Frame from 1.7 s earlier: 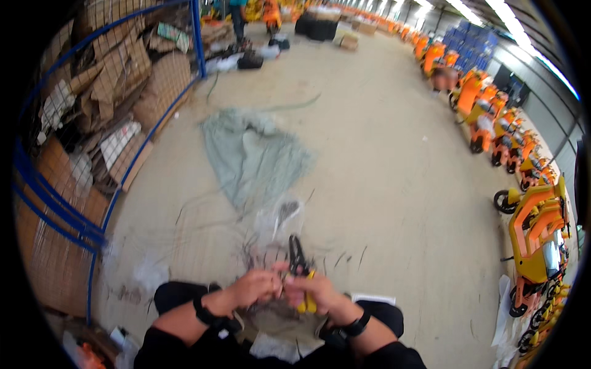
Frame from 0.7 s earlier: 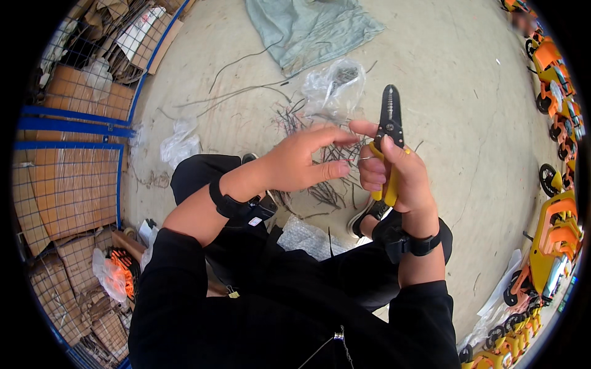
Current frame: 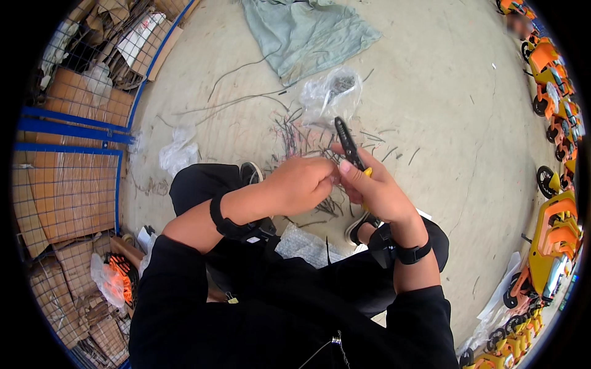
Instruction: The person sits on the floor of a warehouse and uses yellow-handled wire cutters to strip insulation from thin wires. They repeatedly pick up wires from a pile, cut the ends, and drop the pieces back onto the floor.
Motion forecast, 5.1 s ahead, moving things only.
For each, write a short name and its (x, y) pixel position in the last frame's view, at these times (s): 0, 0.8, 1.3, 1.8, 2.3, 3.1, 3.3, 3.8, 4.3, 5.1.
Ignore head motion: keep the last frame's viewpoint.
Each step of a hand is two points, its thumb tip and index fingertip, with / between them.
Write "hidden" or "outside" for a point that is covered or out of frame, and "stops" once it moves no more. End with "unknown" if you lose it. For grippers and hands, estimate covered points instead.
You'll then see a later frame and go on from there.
yellow-handled wire strippers: (355, 159) (367, 165) (380, 164) (427, 148) (384, 148) (386, 151) (388, 154) (394, 155) (409, 162) (448, 165)
thin pink wire: (336, 168) (340, 181) (347, 187) (363, 162) (361, 157) (353, 173) (348, 177) (347, 177) (354, 186) (370, 180)
left hand: (329, 183)/(329, 181) (317, 192)/(316, 204) (315, 191)/(313, 206) (311, 162)/(315, 172) (350, 174)/(357, 155) (337, 175)/(334, 179) (321, 182)/(320, 194) (313, 186)/(313, 200) (313, 192)/(312, 209) (307, 191)/(307, 206)
right hand: (343, 164)/(333, 154) (359, 164)/(338, 156) (372, 167)/(350, 151) (428, 142)/(396, 129) (374, 145)/(359, 133) (374, 153)/(356, 141) (377, 155)/(353, 138) (389, 155)/(357, 137) (409, 165)/(371, 138) (451, 170)/(418, 138)

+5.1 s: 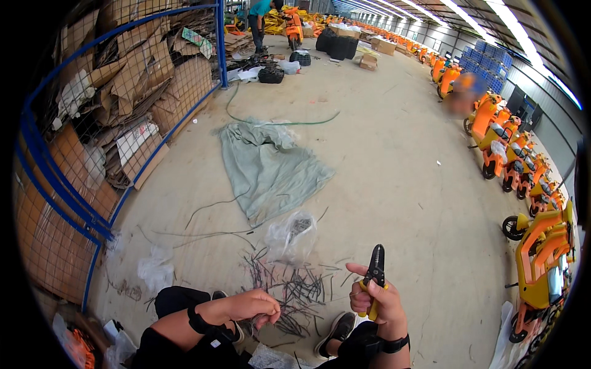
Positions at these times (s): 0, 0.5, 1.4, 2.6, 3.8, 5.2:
yellow-handled wire strippers: (374, 280) (394, 266) (412, 263) (388, 267) (360, 272) (358, 267)
thin pink wire: (319, 301) (338, 286) (377, 298) (361, 287) (288, 232) (328, 255)
left hand: (274, 312)/(274, 322) (270, 304)/(272, 313) (265, 274)/(276, 273) (351, 279)/(350, 283) (251, 197)/(259, 198) (310, 286)/(317, 262)
right hand: (373, 283)/(351, 267) (394, 264)/(376, 251) (412, 253)/(398, 244) (392, 262)/(371, 256) (355, 273)/(341, 266) (357, 258)/(339, 258)

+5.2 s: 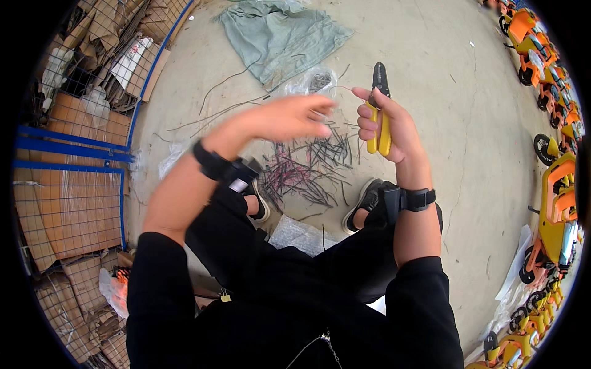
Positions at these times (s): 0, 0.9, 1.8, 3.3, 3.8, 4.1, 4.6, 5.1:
yellow-handled wire strippers: (380, 104) (430, 106) (436, 104) (363, 106) (328, 124) (318, 133) stops
thin pink wire: (342, 88) (378, 134) (368, 123) (320, 136) (302, 92) (310, 104) stops
left hand: (322, 128)/(330, 101) (341, 150)/(347, 155) (256, 148)/(257, 152) (308, 140)/(309, 148) (291, 100)/(299, 109) (297, 110)/(302, 117) (299, 115)/(299, 121) (298, 110)/(301, 118)
right hand: (378, 91)/(356, 93) (432, 89)/(419, 82) (436, 88)/(425, 80) (362, 94)/(341, 97) (326, 115)/(313, 122) (314, 129)/(304, 132) (310, 136)/(306, 135) (310, 135)/(306, 134)

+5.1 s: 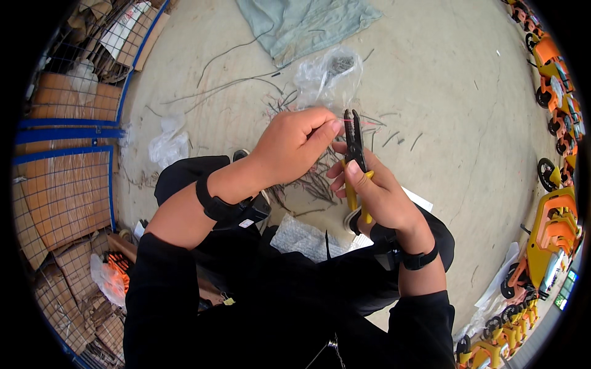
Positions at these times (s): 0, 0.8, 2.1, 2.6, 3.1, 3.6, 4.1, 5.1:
yellow-handled wire strippers: (356, 160) (359, 154) (356, 159) (360, 160) (366, 160) (415, 137) (428, 126) (359, 139)
thin pink wire: (349, 120) (348, 117) (342, 121) (341, 123) (345, 121) (366, 109) (363, 99) (345, 102)
left hand: (335, 125)/(335, 131) (336, 130)/(335, 132) (337, 130)/(333, 138) (338, 129)/(336, 139) (336, 126)/(337, 140) (303, 132)/(303, 146) (268, 122)/(271, 139) (326, 128)/(330, 99)
right hand: (348, 163)/(336, 150) (349, 162)/(344, 151) (344, 168)/(343, 151) (348, 170)/(352, 149) (354, 171)/(341, 162) (405, 133)/(391, 131) (419, 121)/(407, 122) (350, 146)/(362, 127)

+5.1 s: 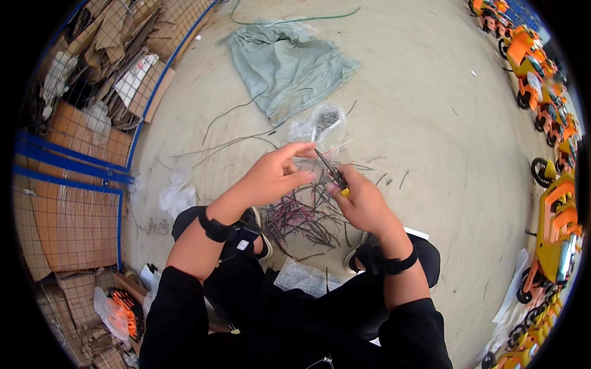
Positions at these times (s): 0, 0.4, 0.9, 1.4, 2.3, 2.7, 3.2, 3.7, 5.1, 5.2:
yellow-handled wire strippers: (338, 181) (335, 187) (329, 199) (350, 194) (347, 188) (354, 179) (351, 178) (348, 181) (342, 185) (340, 187)
thin pink wire: (323, 153) (318, 167) (315, 184) (317, 167) (321, 162) (329, 170) (323, 174) (321, 175) (323, 194) (321, 197)
left hand: (310, 175)/(312, 152) (316, 170)/(315, 176) (309, 185)/(308, 192) (304, 160)/(308, 169) (303, 149)/(312, 153) (312, 165)/(317, 169) (309, 175)/(305, 166) (288, 167)/(276, 126) (316, 203)/(319, 205) (317, 206)/(318, 208)
right hand: (331, 187)/(340, 171) (327, 196)/(331, 173) (320, 208)/(329, 183) (340, 206)/(346, 207) (338, 203)/(321, 189) (341, 187)/(340, 160) (340, 183)/(345, 169) (339, 184)/(344, 176) (328, 194)/(326, 186) (327, 197)/(323, 188)

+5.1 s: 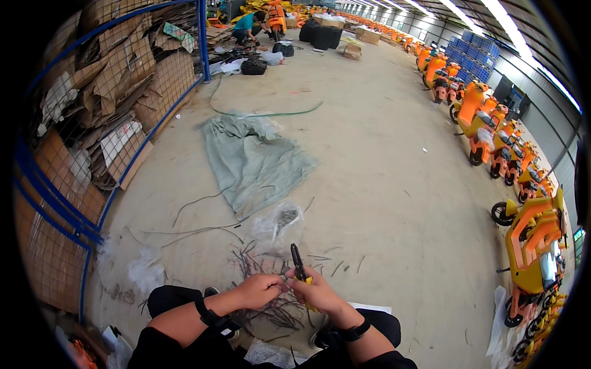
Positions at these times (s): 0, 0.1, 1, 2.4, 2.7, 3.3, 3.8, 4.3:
yellow-handled wire strippers: (301, 275) (299, 276) (346, 261) (350, 259) (320, 269) (331, 267) (336, 261) (345, 258)
thin pink wire: (285, 282) (284, 285) (298, 284) hidden hidden (303, 291) stops
left hand: (280, 289)/(282, 291) (280, 292)/(282, 294) (262, 293)/(263, 301) (288, 296)/(291, 292) (296, 302)/(302, 277) (291, 294)/(297, 300) (284, 298)/(289, 304) (282, 296)/(283, 305)
right hand: (290, 282)/(288, 276) (288, 284)/(285, 278) (336, 263)/(331, 258) (339, 258)/(341, 248) (304, 279)/(303, 264) (316, 273)/(315, 258) (322, 265)/(320, 251) (332, 261)/(331, 246)

